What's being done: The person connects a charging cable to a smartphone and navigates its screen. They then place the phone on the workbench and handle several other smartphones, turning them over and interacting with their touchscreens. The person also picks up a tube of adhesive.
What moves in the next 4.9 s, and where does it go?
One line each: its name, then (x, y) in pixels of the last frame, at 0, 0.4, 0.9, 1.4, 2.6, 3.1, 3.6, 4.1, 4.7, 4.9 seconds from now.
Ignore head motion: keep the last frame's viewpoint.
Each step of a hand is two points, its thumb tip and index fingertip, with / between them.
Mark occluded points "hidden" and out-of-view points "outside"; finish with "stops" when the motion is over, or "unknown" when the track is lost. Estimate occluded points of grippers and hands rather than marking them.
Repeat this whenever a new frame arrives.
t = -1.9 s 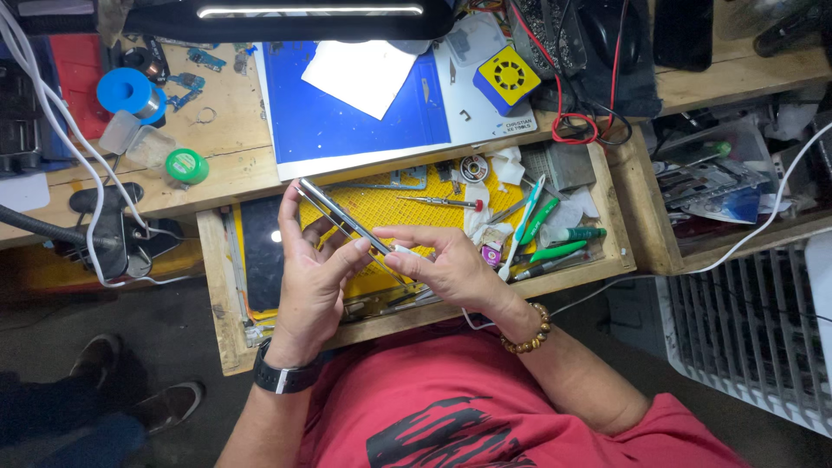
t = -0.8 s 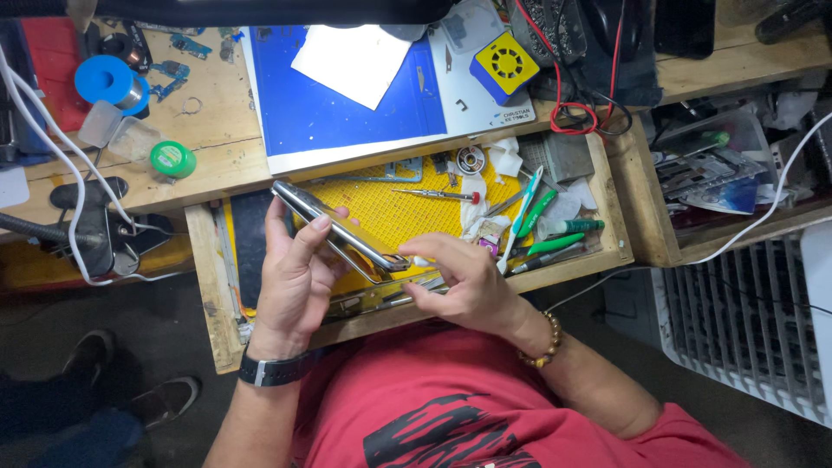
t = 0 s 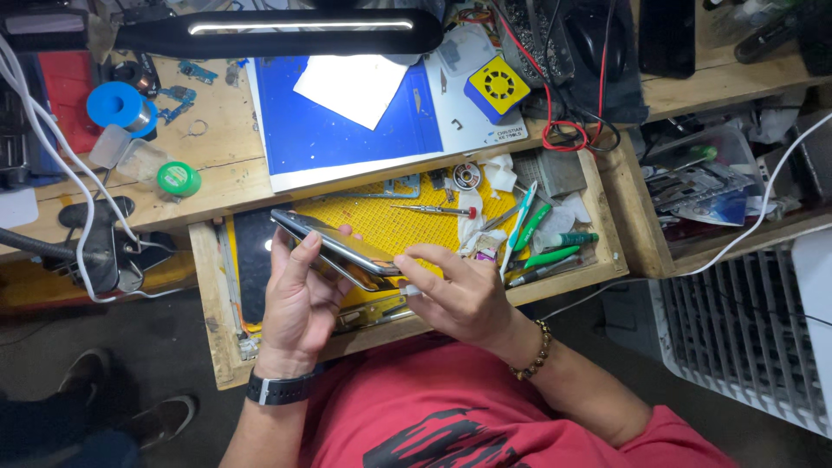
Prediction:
black smartphone with silver frame: (335, 244) (343, 245) (344, 244) (355, 243) (349, 253) (353, 247) (352, 239) (367, 236) (384, 250) (384, 251)
left hand: (314, 241)/(299, 215) (335, 244)/(299, 213) (344, 246)/(297, 214) (374, 256)/(306, 212) (336, 258)/(302, 210) (345, 244)/(296, 211) (344, 227)/(304, 203) (315, 232)/(312, 220) (373, 295)/(330, 235) (375, 299)/(336, 239)
right hand: (412, 287)/(404, 259) (405, 284)/(404, 263) (409, 289)/(400, 262) (406, 282)/(393, 256) (422, 297)/(410, 270) (420, 292)/(407, 261) (417, 301)/(398, 255) (399, 263)/(408, 256) (426, 232)/(414, 236) (426, 233)/(416, 241)

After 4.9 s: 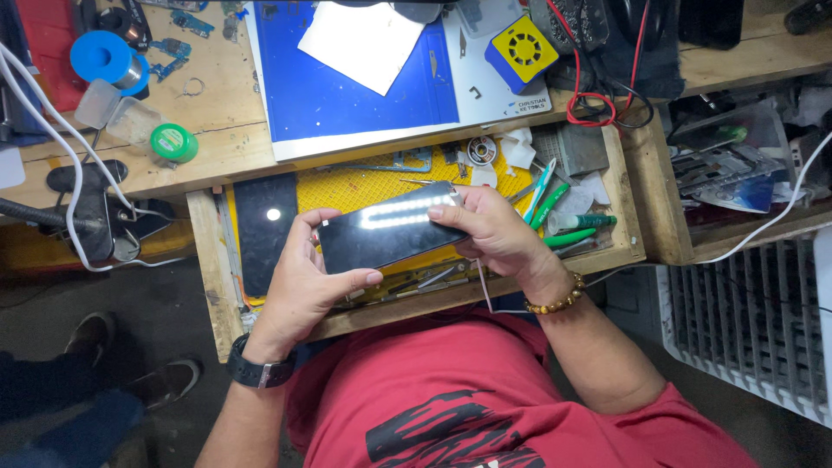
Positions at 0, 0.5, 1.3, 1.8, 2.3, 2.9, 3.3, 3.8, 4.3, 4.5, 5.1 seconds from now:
black smartphone with silver frame: (390, 227) (393, 230) (398, 228) (408, 230) (406, 235) (403, 243) (401, 245) (378, 259) (374, 287) (377, 291) (368, 278)
white charging cable: (640, 265) (641, 265) (648, 266) (645, 267) (646, 266) (646, 266) (647, 267) (653, 266) (652, 266) (648, 266) (668, 266)
left hand: (380, 277)/(341, 213) (366, 267)/(350, 218) (374, 266)/(344, 221) (368, 251)/(365, 232) (386, 266)/(367, 224) (378, 258)/(357, 230) (378, 263)/(354, 233) (399, 297)/(349, 241) (396, 356)/(377, 268) (393, 353)/(364, 274) (387, 322)/(342, 257)
right hand: (435, 210)/(424, 219) (451, 216)/(421, 180) (437, 225)/(435, 189) (430, 235)/(428, 212) (429, 237)/(424, 221) (418, 253)/(415, 236) (411, 256)/(409, 236) (393, 324)/(389, 258) (406, 324)/(391, 262) (415, 274)/(403, 268) (424, 254)/(411, 242)

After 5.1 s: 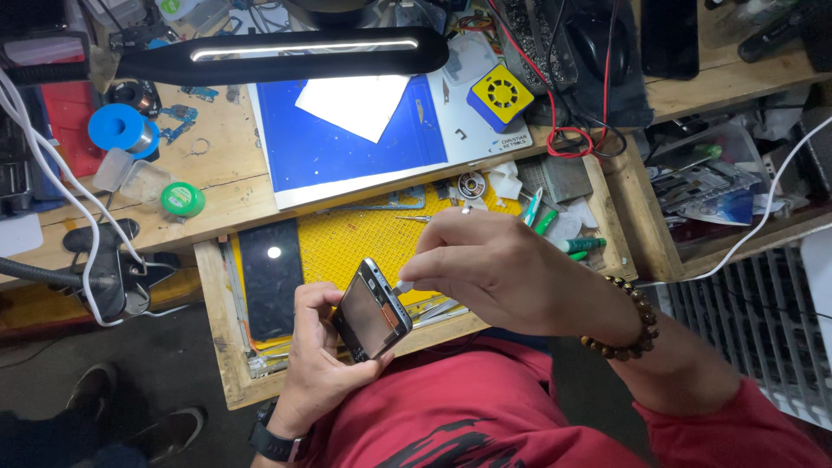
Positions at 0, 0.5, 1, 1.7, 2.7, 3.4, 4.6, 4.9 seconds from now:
black smartphone with silver frame: (370, 312) (364, 310) (369, 308) (374, 308) (327, 283) (336, 281) stops
white charging cable: (657, 283) (662, 282) (654, 284) (651, 284) (587, 296) stops
left hand: (391, 356)/(344, 293) (383, 353)/(337, 294) (386, 351)/(340, 293) (388, 348)/(343, 293) (330, 324)/(365, 280) (328, 316)/(376, 281) (333, 326)/(376, 281) (334, 324)/(375, 279)
right hand: (422, 287)/(409, 276) (415, 287)/(396, 279) (428, 279)/(408, 272) (425, 278)/(400, 272) (395, 323)/(397, 275) (383, 371)/(382, 273) (382, 344)/(381, 279) (385, 344)/(382, 279)

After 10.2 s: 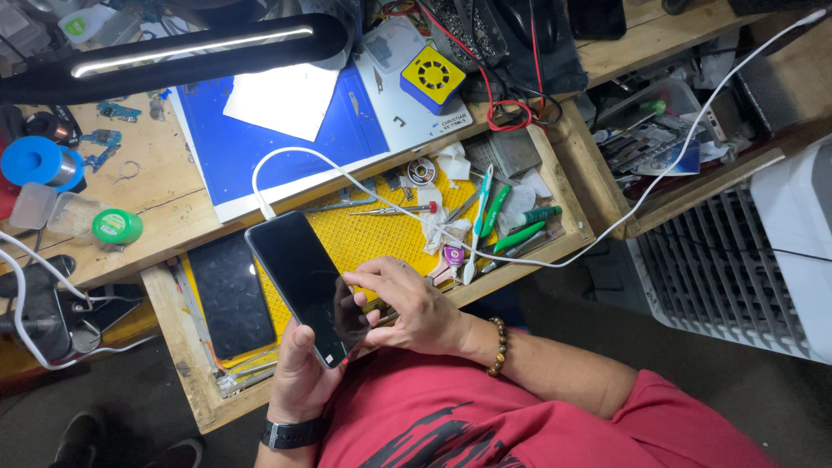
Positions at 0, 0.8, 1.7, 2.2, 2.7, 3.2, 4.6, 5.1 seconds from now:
black smartphone with silver frame: (307, 289) (314, 287) (307, 304) (302, 307) (300, 311) (297, 316) (296, 324) (308, 308)
white charging cable: (546, 265) (555, 266) (524, 273) (526, 275) (526, 274) (527, 274) (534, 272) (587, 245)
left hand: (303, 329)/(343, 281) (301, 327)/(342, 286) (263, 340)/(329, 310) (260, 336)/(315, 322) (260, 336)/(314, 326) (256, 341)/(311, 331) (259, 344)/(309, 341) (264, 338)/(324, 323)
right hand: (370, 333)/(348, 274) (369, 295)/(357, 226) (323, 210)/(294, 210) (328, 219)/(310, 215) (334, 223)/(324, 217) (337, 235)/(325, 226) (340, 222)/(341, 213) (582, 56)/(583, 20)

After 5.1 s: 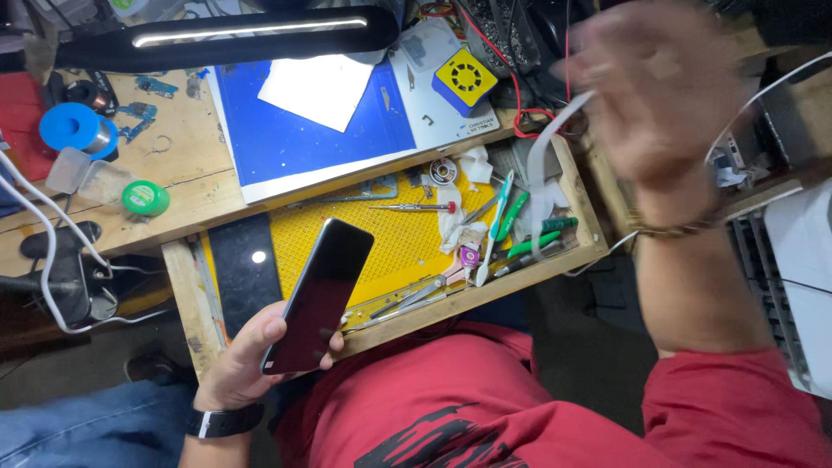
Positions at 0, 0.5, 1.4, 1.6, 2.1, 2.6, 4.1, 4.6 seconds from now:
black smartphone with silver frame: (318, 296) (320, 294) (345, 283) (350, 297) (350, 311) (365, 250) (376, 259) (370, 253)
white charging cable: (605, 256) (624, 248) (654, 235) stops
left hand: (274, 322)/(331, 314) (276, 318)/(330, 308) (318, 306)/(354, 305) (342, 312)/(355, 316) (340, 305)/(347, 303) (352, 275)/(351, 247) (354, 274)/(363, 252) (340, 276)/(350, 254)

